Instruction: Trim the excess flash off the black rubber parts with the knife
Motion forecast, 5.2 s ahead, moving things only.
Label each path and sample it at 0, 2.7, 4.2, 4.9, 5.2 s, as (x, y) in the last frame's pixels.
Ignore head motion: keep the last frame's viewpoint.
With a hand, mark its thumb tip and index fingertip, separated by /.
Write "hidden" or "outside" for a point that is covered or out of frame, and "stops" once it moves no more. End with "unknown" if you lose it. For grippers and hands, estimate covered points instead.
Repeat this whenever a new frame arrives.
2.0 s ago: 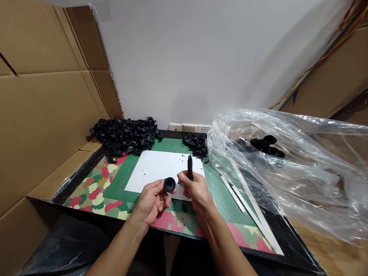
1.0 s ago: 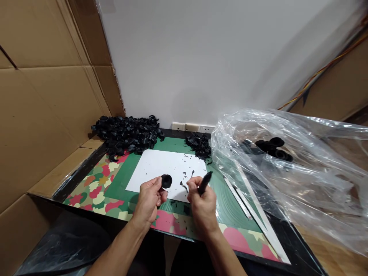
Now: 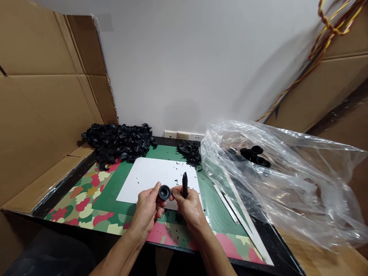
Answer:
black-handled trimming knife: (185, 186) (163, 158) (155, 168) (186, 150) (188, 173)
left hand: (164, 180)/(167, 195) (141, 189)/(148, 192) (155, 176)/(150, 185) (146, 172)/(143, 183) (152, 171)/(149, 182)
right hand: (172, 189)/(172, 197) (155, 170)/(157, 166) (156, 174)/(156, 175) (185, 152)/(184, 157) (182, 175)/(182, 170)

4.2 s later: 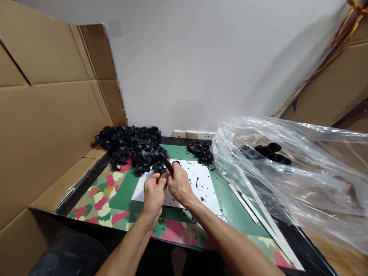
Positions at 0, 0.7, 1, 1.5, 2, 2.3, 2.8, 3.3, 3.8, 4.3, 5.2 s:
black-handled trimming knife: (168, 166) (198, 148) (202, 171) (194, 173) (184, 179) (189, 154) (207, 166) (178, 183) (190, 166) (198, 163) (169, 188)
ribbed black rubber boot: hidden (161, 176) (168, 175) (182, 179) (172, 185) (182, 200) (171, 185) (172, 190) (171, 182) (158, 174) (164, 181)
cluster of untrimmed black rubber parts: hidden (174, 165) (174, 165) (174, 165) (174, 165) (174, 165) (174, 165) (174, 165) (174, 165) (173, 179) (174, 169)
left hand: (170, 174)/(164, 183) (161, 170)/(157, 181) (166, 169)/(163, 180) (178, 179)/(179, 184) (180, 178)/(177, 177) (182, 193)/(180, 191) (169, 181)/(168, 176) (174, 180)/(173, 177) (171, 178)/(169, 174) (156, 173)/(151, 173) (166, 173)/(164, 176)
right hand: (170, 172)/(170, 173) (197, 150)/(196, 155) (195, 173)/(195, 168) (187, 174)/(185, 178) (180, 176)/(178, 181) (188, 158)/(187, 159) (204, 167)/(203, 169) (182, 182)/(174, 185) (190, 166)/(189, 166) (192, 166)/(191, 172) (176, 183)/(166, 183)

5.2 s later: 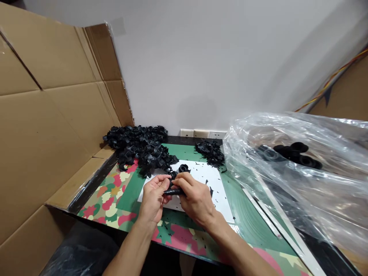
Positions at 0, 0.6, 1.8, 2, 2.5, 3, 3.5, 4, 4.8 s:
black-handled trimming knife: (174, 192) (155, 249) (179, 208) (195, 188) (224, 192) (220, 195) (213, 204) (193, 185) (195, 197)
ribbed black rubber boot: (169, 184) hidden (176, 194) (189, 211) (181, 193) (175, 190) (172, 194) (174, 196) (178, 195)
cluster of untrimmed black rubber parts: (180, 172) (170, 194) (188, 164) stops
left hand: (171, 177)/(169, 178) (151, 157)/(147, 159) (180, 184)/(177, 184) (192, 198)/(188, 199) (181, 183)/(177, 183) (169, 183)/(176, 188) (172, 186)/(178, 191) (178, 190)/(180, 198) (174, 186)/(176, 192)
right hand: (182, 186)/(172, 186) (165, 215)/(162, 223) (186, 193)/(180, 200) (204, 180)/(200, 184) (221, 191)/(215, 186) (208, 189)/(203, 193) (199, 196)/(192, 195) (182, 190)/(183, 194) (181, 200)/(187, 204)

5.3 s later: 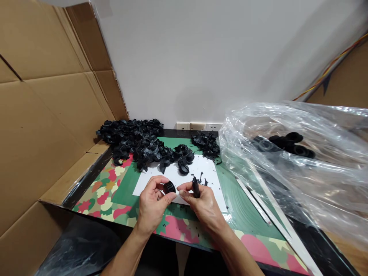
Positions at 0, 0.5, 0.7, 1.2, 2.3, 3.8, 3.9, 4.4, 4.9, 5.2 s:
black-handled trimming knife: (195, 188) (191, 190) (186, 191) (203, 184) (198, 184) (196, 187) (198, 187) (193, 185) (192, 185) (187, 187)
left hand: (175, 193)/(168, 182) (174, 193)/(171, 186) (173, 193)/(174, 186) (174, 192)/(170, 183) (177, 192)/(175, 181) (171, 185)/(172, 183) (169, 183)/(169, 179) (169, 184)/(174, 180) stops
right hand: (179, 191)/(179, 193) (181, 191)/(183, 198) (184, 197)/(186, 199) (193, 188)/(193, 192) (180, 186)/(185, 194) (183, 191)/(181, 189) (187, 191)/(184, 189) (177, 183)/(178, 192) (179, 185)/(180, 188) (178, 186)/(177, 194)

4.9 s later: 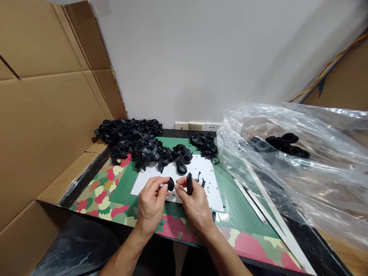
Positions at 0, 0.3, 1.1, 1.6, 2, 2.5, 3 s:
black-handled trimming knife: (189, 185) (185, 187) (197, 182) (187, 184) (187, 183) (189, 183) (190, 182)
right hand: (177, 184)/(178, 187) (176, 185)/(175, 193) (187, 187)/(186, 192) (172, 185)/(171, 190) (174, 186)/(174, 191) stops

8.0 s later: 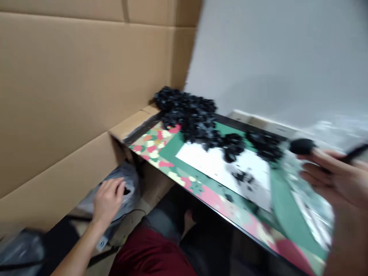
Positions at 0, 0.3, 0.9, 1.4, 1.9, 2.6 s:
black-handled trimming knife: (352, 156) hidden hidden hidden hidden (325, 122)
ribbed black rubber boot: (302, 146) outside hidden hidden hidden hidden
left hand: (124, 184)/(126, 181) (195, 159)/(196, 159) (224, 157)/(220, 156) (239, 169)/(235, 166) (246, 167)/(241, 164) (232, 148)/(233, 150)
right hand: (320, 151)/(329, 157) outside unknown

